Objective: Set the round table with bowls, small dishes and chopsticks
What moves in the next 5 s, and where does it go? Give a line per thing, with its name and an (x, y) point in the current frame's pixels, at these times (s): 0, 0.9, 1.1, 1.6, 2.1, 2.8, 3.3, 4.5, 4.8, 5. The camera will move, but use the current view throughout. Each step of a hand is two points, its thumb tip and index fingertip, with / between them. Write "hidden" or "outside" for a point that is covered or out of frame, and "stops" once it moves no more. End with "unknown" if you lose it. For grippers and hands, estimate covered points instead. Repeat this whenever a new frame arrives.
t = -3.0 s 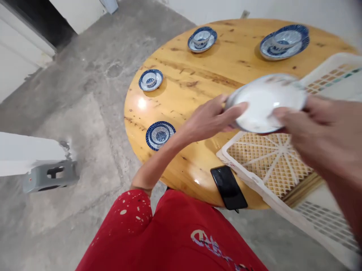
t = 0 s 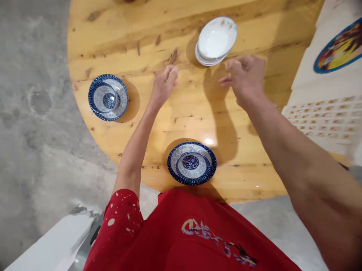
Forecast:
left hand: (166, 67)/(174, 75) (169, 165)/(170, 169) (170, 166)/(170, 173) (169, 167)/(168, 176) (171, 166)/(172, 172) (170, 164)/(172, 172) (169, 166)/(171, 173) (163, 163)/(164, 167) (161, 163)/(163, 165) (161, 163)/(162, 164)
right hand: (230, 58)/(226, 69) (215, 161)/(209, 156) (214, 164)/(208, 158) (213, 169)/(206, 161) (211, 163)/(208, 157) (212, 168)/(211, 160) (210, 170)/(212, 162) (218, 162)/(216, 158) (214, 156)/(214, 154) (216, 156)/(215, 155)

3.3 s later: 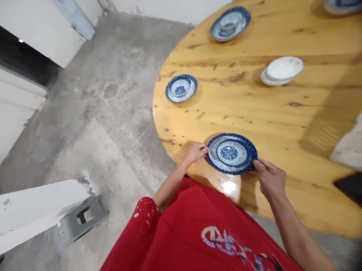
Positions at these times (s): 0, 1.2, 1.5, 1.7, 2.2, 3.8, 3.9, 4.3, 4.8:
left hand: (206, 149)/(205, 155) (203, 142)/(202, 147) (203, 140)/(201, 145) (202, 140)/(200, 145) (203, 133)/(202, 137) (205, 143)/(201, 149) (205, 143)/(201, 150) (206, 143)/(202, 149) (209, 140)/(202, 146)
right hand: (250, 160)/(251, 159) (263, 150)/(258, 154) (260, 146)/(257, 151) (261, 148)/(258, 152) (280, 124)/(276, 126) (298, 72)/(294, 74) (298, 71)/(295, 75) (293, 105)/(283, 108) (248, 159)/(246, 161)

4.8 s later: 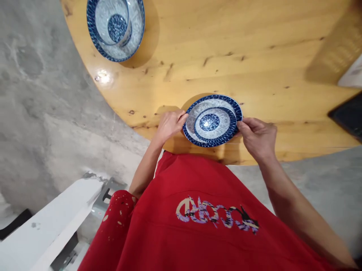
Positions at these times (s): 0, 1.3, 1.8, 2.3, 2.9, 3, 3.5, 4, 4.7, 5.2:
small white dish: hidden hidden hidden hidden outside outside (349, 27) (267, 135) (261, 134) (262, 131)
left hand: (187, 114)/(181, 125) (184, 114)/(178, 126) (171, 101)/(170, 113) (203, 5)/(202, 25) outside outside (306, 18)/(289, 31) (246, 139)/(244, 136) (244, 147)/(243, 135) (246, 148)/(247, 134)
right hand: (236, 125)/(234, 125) (236, 120)/(228, 122) (297, 24)/(280, 43) unknown

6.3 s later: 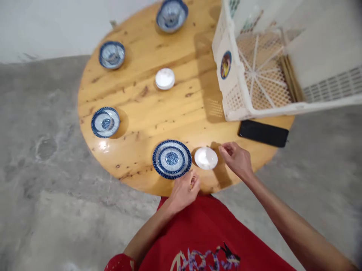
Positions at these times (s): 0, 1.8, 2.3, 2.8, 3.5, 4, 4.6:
small white dish: hidden (148, 109) (130, 139) (129, 143) (124, 142) stops
left hand: (196, 178)/(199, 173) (138, 115)/(140, 115) (126, 147)/(127, 146) (122, 149)/(124, 148) (114, 155)/(115, 155) (106, 189)/(110, 189) (88, 182)/(93, 181)
right hand: (219, 148)/(221, 149) (155, 113)/(157, 112) (135, 136)/(138, 135) (136, 141)/(138, 140) (138, 140)/(143, 140) (155, 196)/(163, 190) (123, 193)/(130, 191)

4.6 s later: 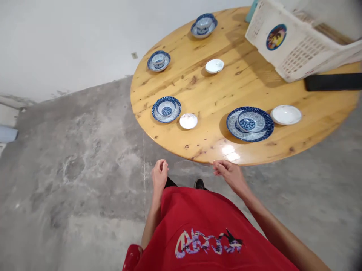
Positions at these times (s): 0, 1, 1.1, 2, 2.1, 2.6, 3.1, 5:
stack of small white dishes: (214, 66) (214, 66) (214, 66) (214, 66) (214, 66) (214, 66) (207, 71) hidden
left hand: (165, 164)/(167, 164) (172, 132)/(175, 128) (178, 129)/(181, 123) (177, 129)/(179, 126) (173, 126)/(177, 125) (172, 83)/(174, 86) (185, 75)/(186, 78) unknown
right hand: (214, 163)/(214, 165) (198, 128)/(197, 129) (197, 126)/(196, 127) (198, 123)/(198, 127) (204, 116)/(205, 121) (221, 73)/(219, 76) (210, 79)/(210, 79) unknown

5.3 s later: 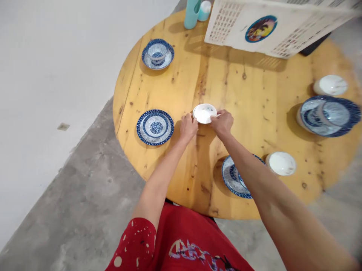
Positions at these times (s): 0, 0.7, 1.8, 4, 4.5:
stack of small white dishes: (204, 114) (204, 114) (204, 114) (204, 114) (200, 128)
small white dish: (204, 112) (186, 154) (180, 149) (182, 156) (182, 156)
left hand: (195, 120)/(195, 117) (175, 153)/(177, 159) (163, 156)/(167, 156) (180, 141)/(183, 140) (183, 139)/(182, 136)

